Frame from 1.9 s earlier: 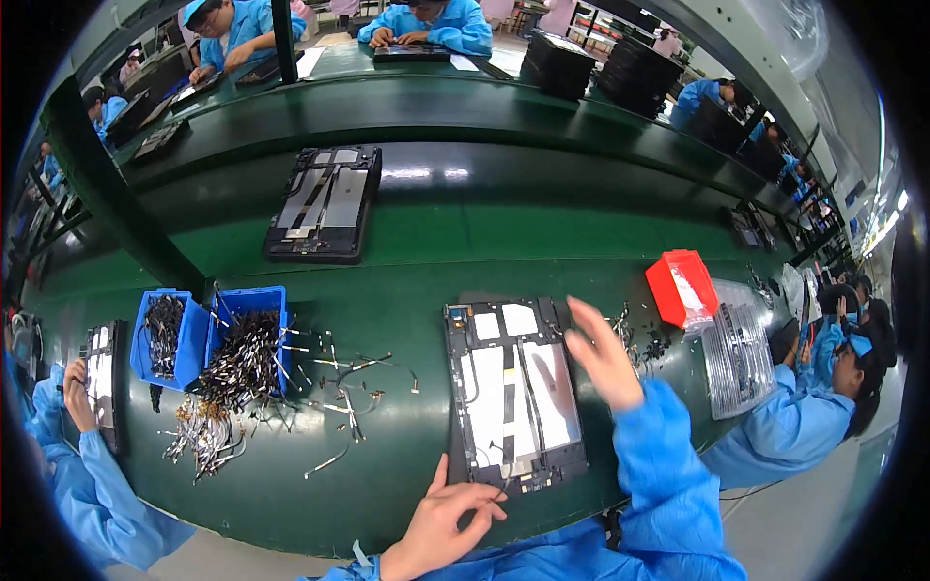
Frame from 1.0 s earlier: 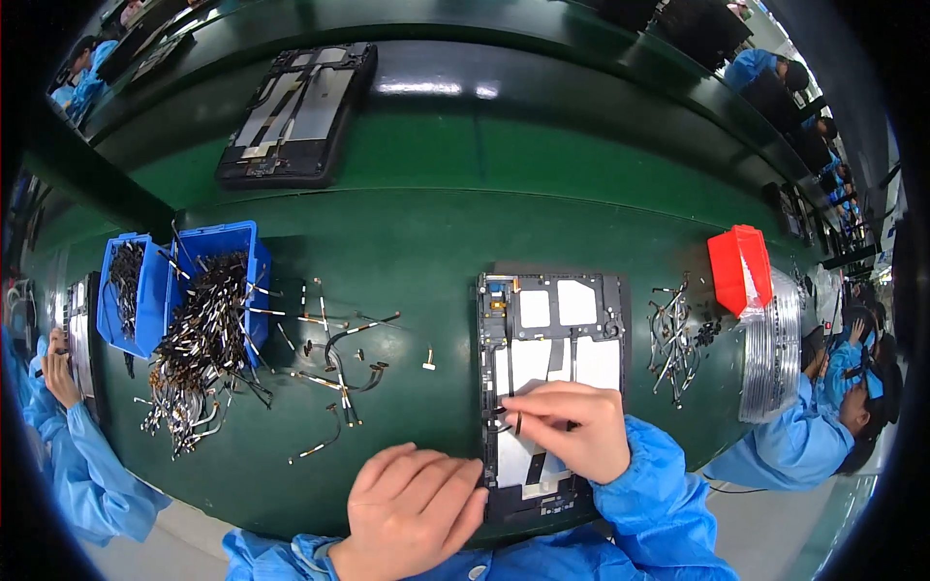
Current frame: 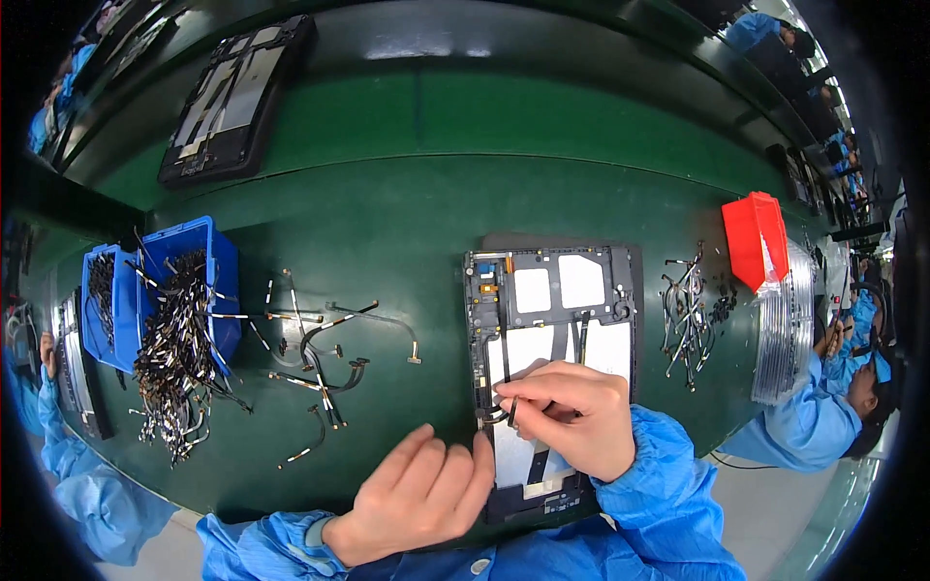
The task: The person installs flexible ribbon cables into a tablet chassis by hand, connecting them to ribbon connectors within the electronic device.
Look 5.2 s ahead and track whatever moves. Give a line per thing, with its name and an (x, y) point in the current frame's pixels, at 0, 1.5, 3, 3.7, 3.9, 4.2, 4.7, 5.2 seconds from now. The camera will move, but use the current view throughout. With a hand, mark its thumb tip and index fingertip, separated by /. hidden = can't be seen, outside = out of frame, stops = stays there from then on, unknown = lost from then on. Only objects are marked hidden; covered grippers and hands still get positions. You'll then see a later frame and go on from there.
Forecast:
open black tablet chassis: (552, 378) (552, 378) (552, 378) (556, 384) (517, 285) (436, 58) outside outside
thin black ribbon cable: (503, 414) (506, 382) (503, 376) (509, 377) hidden hidden hidden hidden
thin black ribbon cable: hidden hidden hidden hidden (352, 357) (373, 367) (503, 362) (519, 349)
left hand: (469, 462)/(474, 447) (505, 451)/(491, 447) (488, 455)/(487, 435) (397, 365)/(397, 348) (354, 379)/(349, 375) (351, 374)/(351, 367) (470, 341)/(485, 314) (498, 373)/(512, 361)
right hand: (513, 405)/(504, 386) (510, 360)/(509, 345) (578, 346)/(592, 314) (563, 482)/(600, 429) (547, 388)/(575, 312) (470, 158)/(483, 81) (502, 365)/(491, 349) (539, 347)/(546, 322)

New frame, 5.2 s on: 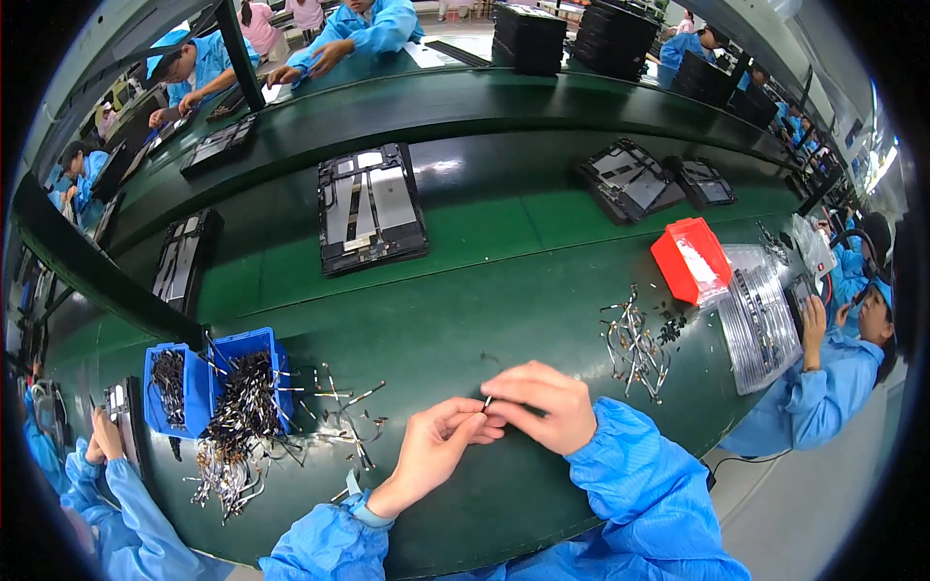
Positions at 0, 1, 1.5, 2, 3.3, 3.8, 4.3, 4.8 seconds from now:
open black tablet chassis: (628, 179) (628, 179) (628, 179) (613, 179) (501, 323) (499, 417) stops
thin black ribbon cable: (490, 395) (484, 407) (489, 411) (493, 423) (508, 429) (521, 522) (498, 414) (460, 454)
left hand: (481, 417)/(492, 409) (471, 435)/(481, 408) (480, 437)/(492, 413) (494, 436)/(505, 419) (491, 452)/(497, 443) (504, 535)/(511, 516) (488, 439)/(497, 426) (485, 519)/(471, 499)
right hand: (500, 388)/(499, 370) (515, 399)/(511, 389) (712, 270)/(717, 268) (552, 215)/(604, 195) (576, 368)/(573, 353) (588, 472)/(608, 410) (568, 391)/(561, 346) (487, 454)/(468, 442)

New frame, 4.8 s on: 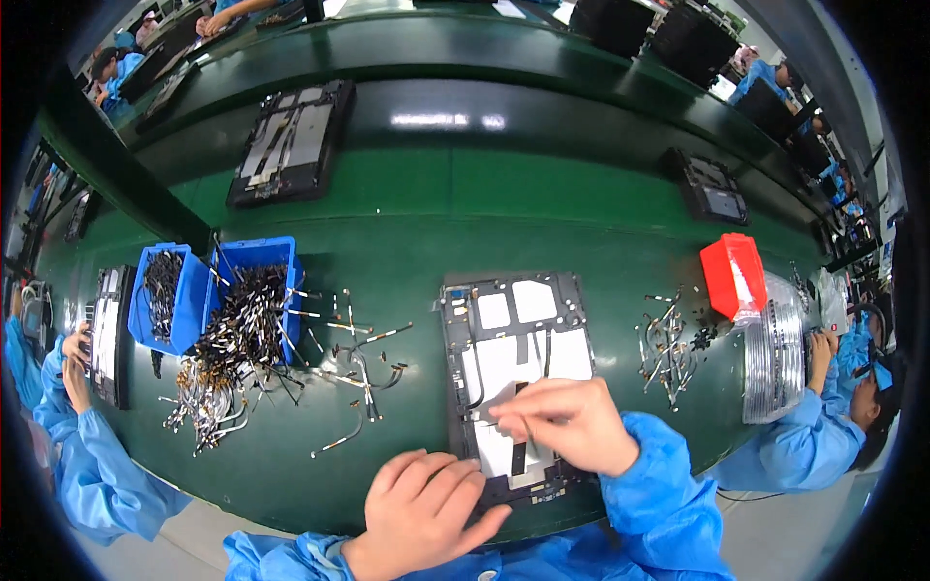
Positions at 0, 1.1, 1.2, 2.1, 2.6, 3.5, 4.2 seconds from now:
thin black ribbon cable: (484, 421) (478, 386) (478, 383) (480, 388) (479, 383) stops
left hand: (497, 499)/(487, 474) (471, 454)/(456, 414) (471, 450)/(457, 411) (485, 439)/(481, 433) (510, 446)/(479, 423) (506, 449)/(478, 424) (499, 450)/(477, 425)
right hand: (513, 426)/(496, 409) (487, 396)/(464, 340) (486, 396)/(462, 339) (486, 388)/(470, 349) (491, 373)/(484, 361) (487, 357)/(486, 348) (483, 344)/(488, 296)

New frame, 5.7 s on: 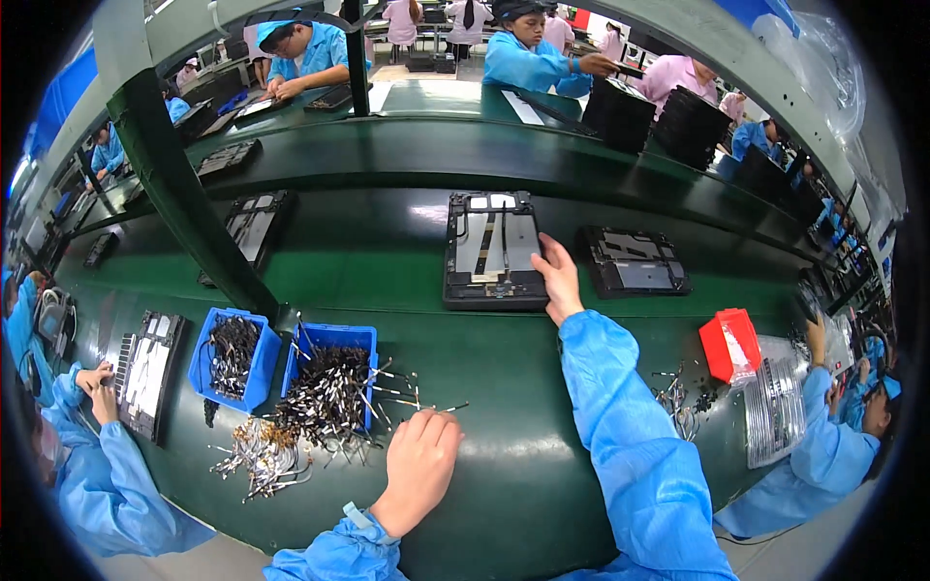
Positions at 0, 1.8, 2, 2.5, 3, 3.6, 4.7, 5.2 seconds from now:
open black tablet chassis: (493, 250) (413, 277) stops
open black tablet chassis: (635, 261) (635, 261) (635, 261) (635, 261) (582, 254) (591, 461) (578, 464) (578, 464)
thin black ribbon cable: (443, 410) (554, 450) (556, 460) (555, 353) (548, 260) (588, 559) (547, 482) (548, 484)
left hand: (460, 438)/(456, 432) (544, 493)/(560, 467) (543, 494)/(564, 467) (561, 375)/(574, 361) (546, 261)/(556, 259) outside (527, 520)/(521, 497) (523, 514)/(527, 493)
right hand: (534, 254)/(543, 231) (571, 476)/(572, 461) (575, 477)/(578, 463) (743, 351)/(746, 348) (620, 263)/(632, 250) (639, 373)/(620, 341) (557, 476)/(549, 467) (553, 479)/(551, 471)

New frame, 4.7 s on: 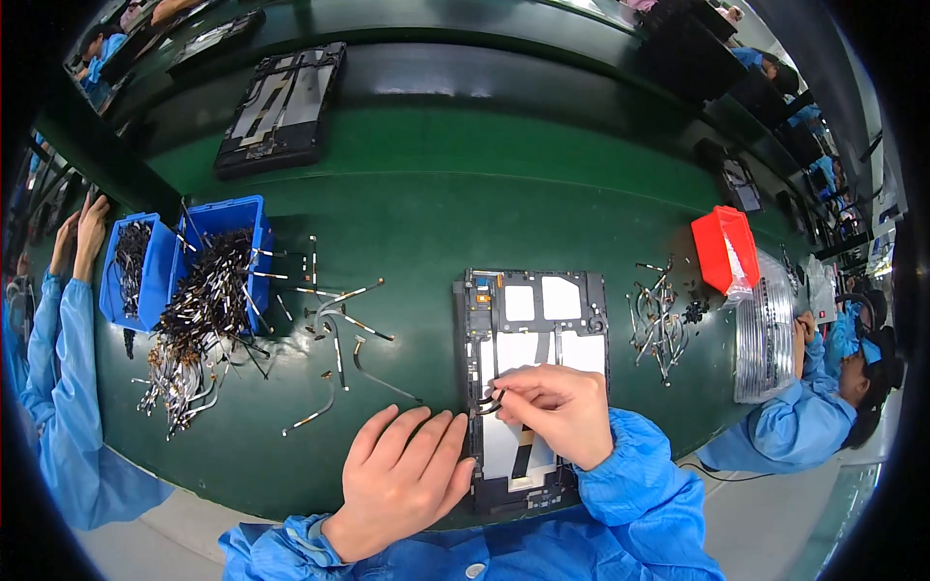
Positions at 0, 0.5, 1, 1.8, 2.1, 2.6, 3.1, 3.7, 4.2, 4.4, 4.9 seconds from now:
open black tablet chassis: (533, 388) (533, 388) (533, 388) (533, 388) (533, 388) (533, 388) (533, 388) (533, 388) (538, 389) (548, 359) (468, 112)
left hand: (463, 458)/(455, 426) (460, 446)/(465, 418) (498, 457)/(503, 436) (502, 445)/(486, 444) (503, 444)/(483, 445) (504, 444)/(481, 449) (505, 443)/(480, 448) (502, 445)/(486, 442) (480, 464)/(454, 428) (477, 435)/(459, 408) (368, 366)/(363, 357)
right hand: (505, 395)/(495, 383) (499, 402)/(496, 390) (501, 402)/(497, 386) (505, 389)/(503, 371) (505, 377)/(506, 356) (498, 360)/(500, 343) (497, 358)/(502, 342) (523, 416)/(510, 374) (604, 423)/(616, 374) (625, 401)/(659, 339) (516, 111)/(530, 89)

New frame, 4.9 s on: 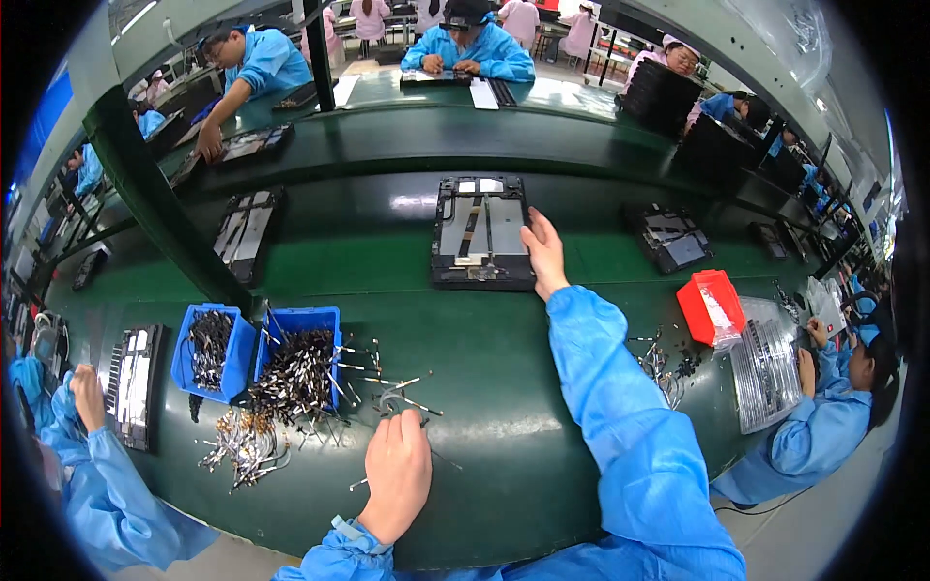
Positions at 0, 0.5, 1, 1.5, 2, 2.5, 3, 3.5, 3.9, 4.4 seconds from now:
open black tablet chassis: (482, 232) (431, 213) stops
open black tablet chassis: (668, 237) (668, 237) (668, 237) (668, 237) (668, 237) (668, 237) (668, 237) (621, 224) (622, 225) (542, 423)
thin black ribbon cable: (433, 452) (493, 426) (512, 400) (524, 418) (520, 422) (520, 426) (518, 423) (534, 421) (512, 440) (523, 509)
left hand: (419, 435)/(416, 427) (473, 397)/(455, 378) (521, 444)/(528, 433) (522, 450)/(528, 438) (516, 454)/(522, 426) (515, 460)/(528, 447) (511, 462)/(521, 450) (522, 464)/(534, 452) (509, 477)/(519, 468) (510, 529)/(522, 527)
right hand: (520, 227)/(529, 205) (495, 441)/(496, 422) (518, 424)/(508, 415) (529, 437)/(528, 422) (530, 432)/(529, 418) (720, 310)/(725, 313) (663, 240)/(675, 224) (644, 237)/(661, 231) (646, 188)/(638, 197) (552, 336)/(548, 309)

